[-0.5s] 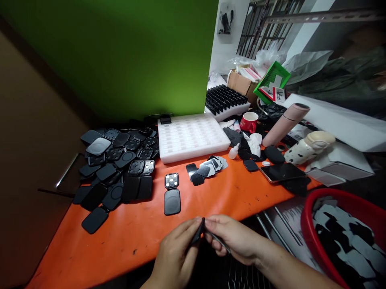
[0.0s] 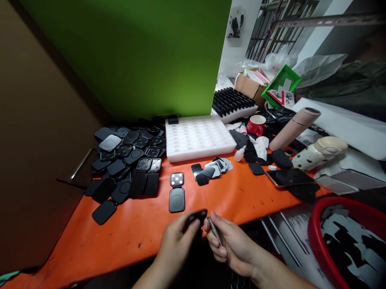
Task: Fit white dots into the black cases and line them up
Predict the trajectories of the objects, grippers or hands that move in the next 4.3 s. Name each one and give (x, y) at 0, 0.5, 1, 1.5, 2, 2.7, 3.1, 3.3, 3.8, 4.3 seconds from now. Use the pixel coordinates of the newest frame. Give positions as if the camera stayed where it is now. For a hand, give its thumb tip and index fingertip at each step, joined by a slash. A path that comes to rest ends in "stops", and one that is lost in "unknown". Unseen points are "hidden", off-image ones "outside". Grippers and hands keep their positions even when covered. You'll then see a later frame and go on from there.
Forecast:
black hinged case with white dots: (177, 193) (177, 193) (177, 193) (176, 186) (170, 200) (169, 206) stops
black hinged case with white dots: (196, 227) (198, 223) (191, 221) (204, 209) (189, 202) (186, 199) stops
black hinged case with white dots: (140, 178) (140, 178) (140, 178) (140, 178) (140, 178) (140, 171) (137, 174) (127, 180) (171, 200) (197, 205)
stick of stacked silver-white dots: (215, 230) (210, 229) (211, 220) (218, 210) (199, 198) (216, 195) (216, 195) (216, 195) (210, 192) (202, 200)
left hand: (196, 223)/(202, 215) (197, 223)/(204, 213) (190, 218)/(194, 210) (190, 197)/(188, 181) (180, 211)/(178, 193) (152, 181)/(142, 170) (147, 174)/(130, 165) (137, 173)/(118, 167) (171, 196)/(170, 187) (195, 218)/(196, 196)
right hand: (212, 213)/(206, 230) (205, 216)/(204, 224) (208, 207)/(207, 219) (209, 209)/(215, 218) (193, 200)/(194, 201) (211, 196)/(209, 192) (211, 194)/(209, 191) (212, 195)/(210, 191) (212, 193)/(207, 190) (204, 202)/(203, 208)

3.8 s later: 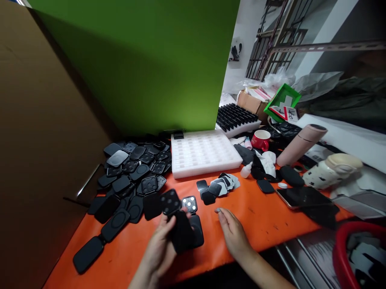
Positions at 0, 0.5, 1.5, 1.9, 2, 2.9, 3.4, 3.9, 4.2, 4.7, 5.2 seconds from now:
black hinged case with white dots: (177, 221) (205, 228) (211, 231) (208, 230) (207, 229) (203, 225) (202, 229) (201, 228) (204, 234) (207, 234) (204, 239)
stick of stacked silver-white dots: (218, 212) (210, 222) (219, 232) (217, 230) (216, 229) (209, 223) (209, 228) (205, 233) (209, 232) (216, 231) (212, 241)
left hand: (177, 217)/(176, 206) (203, 243)/(203, 217) (210, 248)/(210, 220) (210, 245)/(207, 218) (210, 245)/(206, 218) (207, 237)/(205, 216) (204, 243)/(201, 215) (208, 238)/(205, 219) (207, 242)/(202, 217) (204, 256)/(205, 223) (214, 253)/(205, 223)
right hand: (220, 214)/(214, 210) (212, 225)/(212, 232) (211, 241)/(215, 238) (210, 240)/(211, 233) (210, 243)/(211, 234) (202, 232)/(207, 229) (207, 237)/(207, 234) (201, 237)/(204, 239) (210, 223)/(208, 227) (208, 234)/(217, 241) (210, 239)/(212, 253)

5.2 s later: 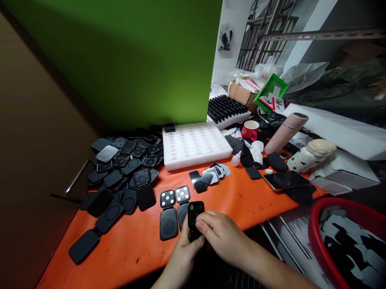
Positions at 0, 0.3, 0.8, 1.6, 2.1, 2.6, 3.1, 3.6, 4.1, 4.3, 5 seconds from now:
black hinged case with white dots: (183, 209) (183, 209) (183, 209) (183, 209) (183, 209) (183, 209) (183, 209) (183, 209) (185, 208) (184, 209) (178, 220)
black hinged case with white dots: (195, 223) (198, 223) (196, 224) (202, 222) (205, 232) (200, 242) (196, 235) (193, 229) (208, 216) (207, 213) (194, 212)
stick of stacked silver-white dots: (202, 224) (200, 229) hidden hidden hidden hidden (211, 243) (220, 227) (227, 215) (224, 212) (205, 210)
left hand: (204, 234)/(196, 210) (200, 234)/(196, 207) (201, 230)/(197, 210) (204, 228)/(201, 210) (194, 240)/(203, 220) (195, 249)/(206, 227) (194, 241)/(200, 226) (194, 237)/(198, 223) (189, 217)/(190, 199) (186, 216)/(189, 202) (182, 232)/(186, 214)
right hand: (199, 222)/(201, 233) (198, 232)/(201, 237) (203, 217)/(202, 228) (199, 226)/(201, 235) (206, 220)/(210, 239) (205, 225)/(208, 238) (203, 225)/(202, 237) (209, 221)/(210, 236) (217, 214)/(224, 224) (215, 212)/(221, 220) (203, 212)/(203, 210)

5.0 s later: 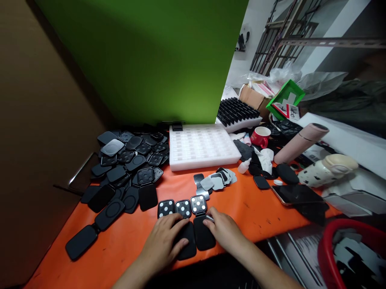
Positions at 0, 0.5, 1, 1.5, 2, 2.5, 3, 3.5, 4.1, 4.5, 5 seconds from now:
black hinged case with white dots: (202, 223) (204, 224) (207, 234) (207, 234) (207, 234) (207, 234) (207, 234) (207, 234) (206, 228) stops
stick of stacked silver-white dots: (209, 218) (220, 207) hidden hidden hidden (234, 192) (228, 189) (223, 184) (216, 254) (216, 240) (211, 237)
pile of thin black and gray sheets: (215, 181) (215, 181) (216, 181) (215, 182) (216, 179) (217, 181) (220, 179) (217, 173) (213, 174) stops
left hand: (184, 239)/(189, 220) (206, 244)/(210, 213) (209, 246)/(213, 219) (211, 267)/(214, 229) (211, 245)/(213, 223) (206, 199)/(210, 184) (210, 190)/(214, 179) (205, 177)/(206, 169) (190, 272)/(192, 228) (189, 253)/(192, 222) unknown
right hand: (207, 220)/(207, 217) (218, 207)/(214, 204) (218, 205)/(206, 193) (216, 201)/(205, 190) (212, 197)/(204, 191) (230, 189)/(226, 182) (226, 188)/(222, 178) (222, 182)/(220, 173) (211, 263)/(203, 234) (209, 258)/(206, 220) (207, 251)/(201, 224)

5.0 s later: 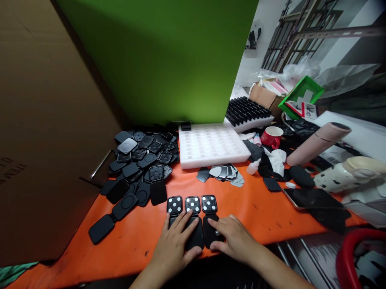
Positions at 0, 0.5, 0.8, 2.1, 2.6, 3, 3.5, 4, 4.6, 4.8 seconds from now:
black hinged case with white dots: (157, 185) (157, 185) (157, 185) (157, 185) (157, 185) (157, 185) (157, 181) (191, 217) (207, 227) (207, 227)
stick of stacked silver-white dots: (218, 234) (222, 221) (222, 220) (229, 212) (228, 211) (230, 214) (232, 209) (228, 199) (221, 200) (221, 200)
right hand: (213, 247)/(208, 221) (218, 220)/(217, 211) (217, 219)/(216, 213) (226, 211)/(222, 210) (225, 210)/(222, 210) (226, 211)/(223, 208) (229, 209)/(225, 201) (220, 200)/(216, 198) (206, 202)/(208, 211) (205, 202)/(207, 209)

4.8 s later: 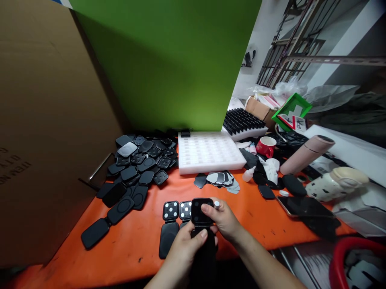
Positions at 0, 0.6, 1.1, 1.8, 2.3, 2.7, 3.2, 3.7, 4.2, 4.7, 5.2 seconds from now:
black hinged case with white dots: (203, 231) (199, 227) (201, 227) (197, 219) (202, 222) (200, 225) (201, 233) (194, 237) (207, 247) (189, 246) (199, 229)
stick of stacked silver-white dots: (217, 204) (209, 199) hidden hidden hidden hidden hidden (213, 217) (217, 224) (221, 231) (205, 220)
left hand: (209, 230)/(212, 226) (203, 226)/(205, 217) (197, 230)/(200, 206) (203, 224)/(199, 207) (203, 231)/(202, 206) (207, 232)/(205, 213) (200, 241)/(204, 214) (200, 224)/(205, 222) (193, 258)/(211, 232) (194, 220)/(197, 213) (197, 230)/(203, 210)
right hand: (202, 205)/(204, 213) (202, 202)/(203, 205) (203, 219)/(203, 221) (203, 218)/(201, 225) (203, 228)/(205, 232) (205, 223)/(202, 232) (206, 230)/(205, 232) (214, 216)/(208, 228) (213, 229)/(214, 244) (223, 215)/(213, 230) (205, 224)/(200, 230)

